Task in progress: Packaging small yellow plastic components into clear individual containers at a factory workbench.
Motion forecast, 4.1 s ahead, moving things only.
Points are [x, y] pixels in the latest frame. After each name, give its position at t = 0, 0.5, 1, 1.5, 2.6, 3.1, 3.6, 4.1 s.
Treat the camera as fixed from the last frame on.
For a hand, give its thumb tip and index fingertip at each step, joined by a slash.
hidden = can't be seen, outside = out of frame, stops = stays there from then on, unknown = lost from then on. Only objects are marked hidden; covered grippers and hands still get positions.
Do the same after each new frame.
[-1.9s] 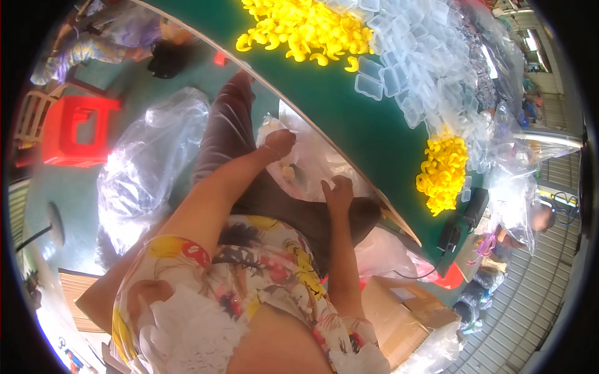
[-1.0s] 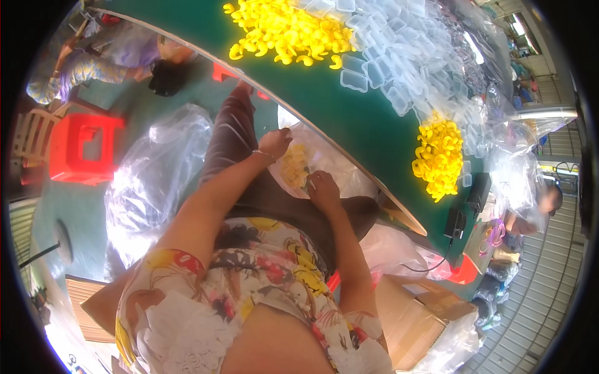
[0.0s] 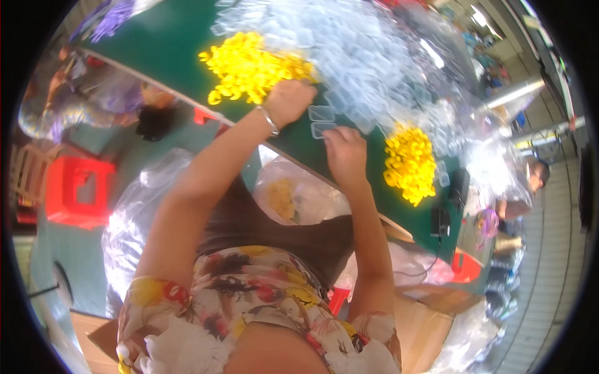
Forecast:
clear hinged plastic case: [323, 122] [336, 146] [336, 146] [336, 146] [331, 187] hidden hidden hidden
clear hinged plastic case: hidden hidden hidden hidden hidden [330, 128] [330, 146] [330, 146]
curved yellow plastic piece: [307, 105] [312, 115] [332, 145] [330, 151] hidden hidden hidden hidden
curved yellow plastic piece: hidden hidden [391, 157] [340, 154] hidden hidden hidden hidden
curved yellow plastic piece: hidden hidden hidden hidden hidden hidden [301, 122] [329, 149]
curved yellow plastic piece: hidden hidden hidden hidden hidden hidden [388, 162] [341, 152]
left hand: [303, 96]/[307, 95] [305, 114]/[307, 109] [327, 146]/[328, 138] [325, 162]/[330, 142] [324, 190]/[319, 182] [282, 99]/[285, 95] [302, 123]/[301, 117] [325, 152]/[320, 145]
right hand: [328, 141]/[327, 134] [392, 161]/[390, 152] [395, 158]/[391, 153] [344, 157]/[346, 149] [338, 129]/[340, 125] [338, 146]/[340, 145] [388, 166]/[391, 160] [345, 157]/[349, 151]

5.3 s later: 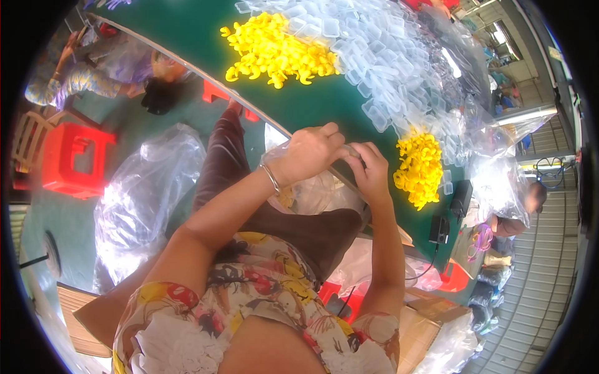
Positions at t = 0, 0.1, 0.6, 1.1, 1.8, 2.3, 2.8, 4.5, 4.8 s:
clear hinged plastic case: hidden hidden [382, 125] [354, 155] [354, 158] [356, 159] [352, 165] hidden hidden
clear hinged plastic case: hidden hidden hidden [375, 117] [375, 117] [375, 117] [375, 117] [375, 117] [355, 145]
curved yellow plastic piece: hidden hidden hidden [321, 100] [342, 144] [346, 162] hidden hidden hidden
curved yellow plastic piece: hidden hidden hidden hidden [375, 157] [357, 170] hidden hidden hidden
curved yellow plastic piece: hidden hidden hidden hidden hidden hidden hidden [381, 158] [358, 152]
left hand: [340, 156]/[341, 141] [340, 159]/[336, 148] [315, 119]/[316, 111] [312, 95]/[316, 91] [337, 144]/[338, 138] [341, 173]/[349, 156] [346, 171]/[343, 160] [344, 142]/[345, 136] [351, 156]/[354, 146]
right hand: [346, 159]/[351, 146] [345, 163]/[347, 151] [384, 123]/[390, 114] [366, 142]/[367, 135] [380, 161]/[383, 160] [364, 156]/[370, 147] [348, 175]/[354, 161] [383, 163]/[386, 159] [362, 155]/[365, 150]

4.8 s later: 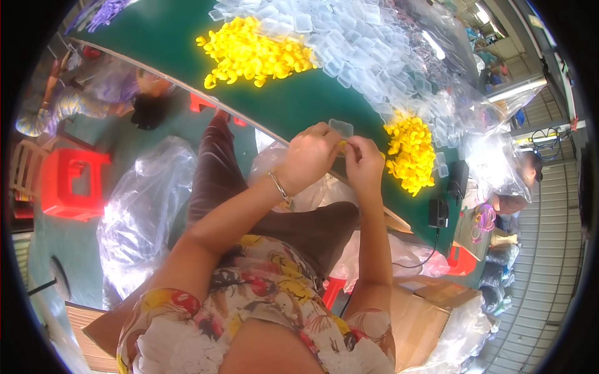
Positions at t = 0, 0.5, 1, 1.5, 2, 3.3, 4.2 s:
clear hinged plastic case: [340, 137] [344, 143] [336, 152] hidden hidden hidden hidden
clear hinged plastic case: hidden hidden hidden hidden [345, 141] [339, 146] [336, 153]
left hand: [337, 147]/[338, 138] [337, 159]/[338, 134] [338, 152]/[327, 147] [302, 150]/[301, 139] [262, 83]/[257, 81] [324, 157]/[332, 138] [329, 160]/[334, 139]
right hand: [348, 145]/[350, 140] [352, 140]/[357, 128] [340, 154]/[341, 147] [385, 114]/[386, 106] [360, 125]/[360, 120] [355, 146]/[359, 139] [339, 162]/[344, 146]

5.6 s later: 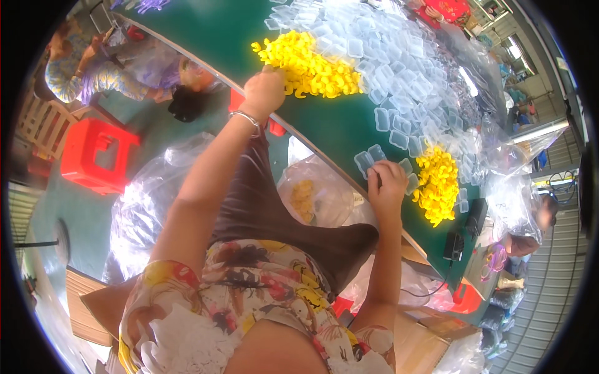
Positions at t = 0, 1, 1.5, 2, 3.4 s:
curved yellow plastic piece: hidden hidden [324, 125] [365, 169] hidden
curved yellow plastic piece: hidden hidden [416, 191] [370, 171] [373, 179]
pile of yellow plastic pieces: [307, 67] [320, 78] stops
left hand: [276, 84]/[278, 76] [326, 125]/[330, 118] [321, 125]/[323, 117] [363, 167]/[366, 160] unknown
right hand: [371, 171]/[373, 169] [387, 180]/[390, 175] [416, 193]/[421, 189] [370, 174]/[376, 171] [376, 180]/[381, 176]

